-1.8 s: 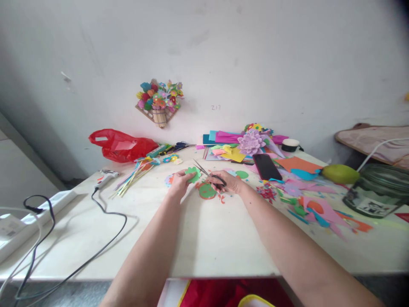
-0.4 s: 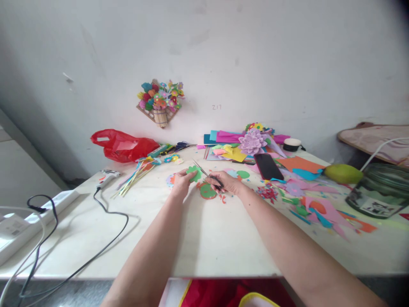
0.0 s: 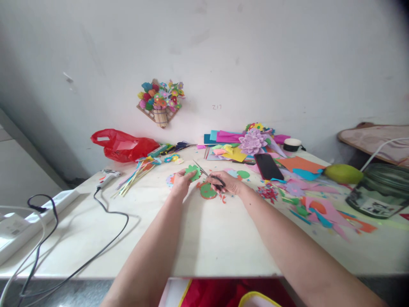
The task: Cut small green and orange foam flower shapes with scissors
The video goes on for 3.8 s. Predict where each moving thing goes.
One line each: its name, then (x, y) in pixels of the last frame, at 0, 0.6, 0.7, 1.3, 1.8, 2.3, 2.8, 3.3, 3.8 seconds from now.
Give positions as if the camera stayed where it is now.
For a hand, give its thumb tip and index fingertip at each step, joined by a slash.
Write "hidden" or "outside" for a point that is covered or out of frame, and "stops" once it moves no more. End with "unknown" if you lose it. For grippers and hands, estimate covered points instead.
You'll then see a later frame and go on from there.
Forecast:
black-handled scissors: (210, 177) (211, 177) (211, 177) (211, 177) (211, 177) (213, 173) (215, 167) (219, 164) (218, 167)
green foam flower: (194, 173) (195, 174) (195, 174) (194, 174) (193, 174) (195, 174) (202, 173) (206, 173) (207, 174)
left hand: (197, 171)/(196, 171) (199, 174)/(198, 174) (199, 174)/(197, 174) (199, 173)/(197, 173) (198, 173)/(197, 171) (200, 174)/(201, 173) (200, 172)/(204, 172) (203, 176)/(207, 167) (206, 175)/(205, 164)
right hand: (205, 180)/(212, 185) (207, 181)/(212, 185) (208, 181)/(212, 185) (208, 182)/(213, 185) (208, 182)/(212, 185) (208, 180)/(208, 176) (209, 172)/(210, 169) (213, 167)/(214, 165) (212, 171)/(214, 164)

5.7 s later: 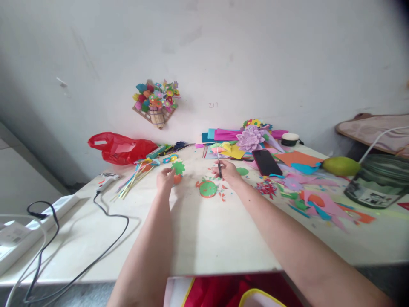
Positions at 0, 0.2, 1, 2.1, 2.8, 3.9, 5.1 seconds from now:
black-handled scissors: (219, 166) (218, 167) (208, 177) (212, 168) (212, 167) (213, 164) (217, 166)
green foam flower: (178, 167) (173, 174) (172, 178) stops
green foam circle: (208, 188) (208, 188) (206, 186) (205, 182) hidden (206, 179) (197, 170)
left hand: (177, 168)/(175, 172) (174, 173)/(171, 174) (208, 193)/(203, 183) (205, 180)/(203, 175) unknown
right hand: (212, 169)/(215, 163) (211, 171)/(213, 165) (210, 190)/(208, 177) (213, 175)/(209, 169) (213, 175)/(210, 169) (211, 172)/(208, 163) (212, 169)/(215, 168)

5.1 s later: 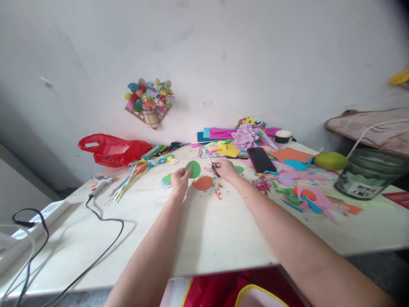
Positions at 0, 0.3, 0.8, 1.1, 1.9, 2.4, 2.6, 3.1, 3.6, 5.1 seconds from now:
black-handled scissors: (213, 165) (209, 171) (206, 181) stops
green foam circle: (192, 170) (191, 169) (191, 171) (192, 171) (193, 172) (194, 172) (194, 172) (195, 172) (195, 172) (203, 173)
left hand: (192, 167)/(190, 173) (192, 167)/(190, 170) (192, 167)/(191, 170) (193, 167)/(193, 171) (194, 168)/(194, 172) (194, 169)/(194, 172) (195, 169)/(194, 171) (195, 170)/(195, 172) (195, 170)/(195, 172) (199, 171)/(200, 174)
right hand: (208, 169)/(211, 167) (211, 176)/(211, 174) (226, 164)/(222, 164) (232, 170)/(226, 167) (228, 169)/(224, 169) (229, 161)/(228, 161) (232, 163)/(227, 161) (229, 174)/(228, 173) (227, 170)/(228, 171) (207, 167)/(208, 164)

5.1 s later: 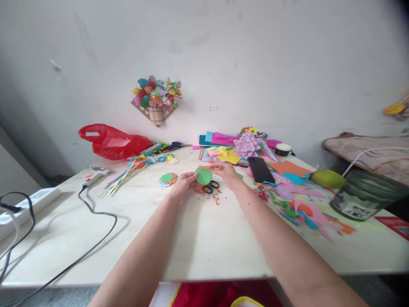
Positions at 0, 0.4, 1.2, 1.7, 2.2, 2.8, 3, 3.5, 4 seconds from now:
small orange foam flower: hidden (202, 173) (203, 176) (202, 175) (200, 178) (201, 179) (201, 179) (201, 179) (204, 182)
left hand: (200, 174)/(200, 177) (198, 172)/(200, 175) (203, 176)/(201, 180) (204, 181)/(204, 176) (201, 175)/(201, 178) (202, 176)/(202, 180) (202, 177)/(202, 180) (202, 177)/(202, 180) (205, 181)/(203, 183)
right hand: (209, 170)/(209, 168) (209, 177)/(205, 175) (205, 172)/(207, 176) (205, 174)/(208, 176) stops

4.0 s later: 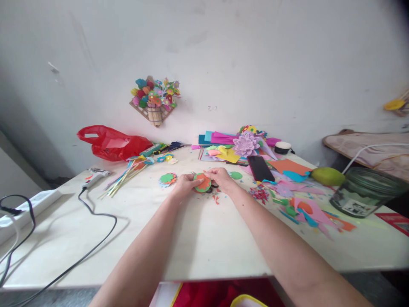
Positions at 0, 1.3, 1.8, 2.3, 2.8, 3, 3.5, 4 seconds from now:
black-handled scissors: (211, 186) (211, 186) (211, 186) (205, 183) (209, 175) (209, 173) (203, 174) (202, 175)
green foam circle: (202, 182) (201, 178) (190, 171) (189, 171) stops
small orange foam flower: (203, 182) (202, 177) (191, 171) (189, 171) (189, 169) stops
left hand: (205, 180)/(202, 183) (203, 177)/(201, 180) (193, 170)/(191, 173) (190, 170)/(189, 171) (190, 169)/(189, 171) (189, 168)/(187, 170) stops
right hand: (202, 174)/(206, 177) (202, 172)/(206, 177) (208, 172)/(210, 175) (209, 186)/(209, 180) (214, 179)/(212, 176) (208, 178)/(207, 176) (200, 175)/(204, 180) (198, 177)/(202, 183)

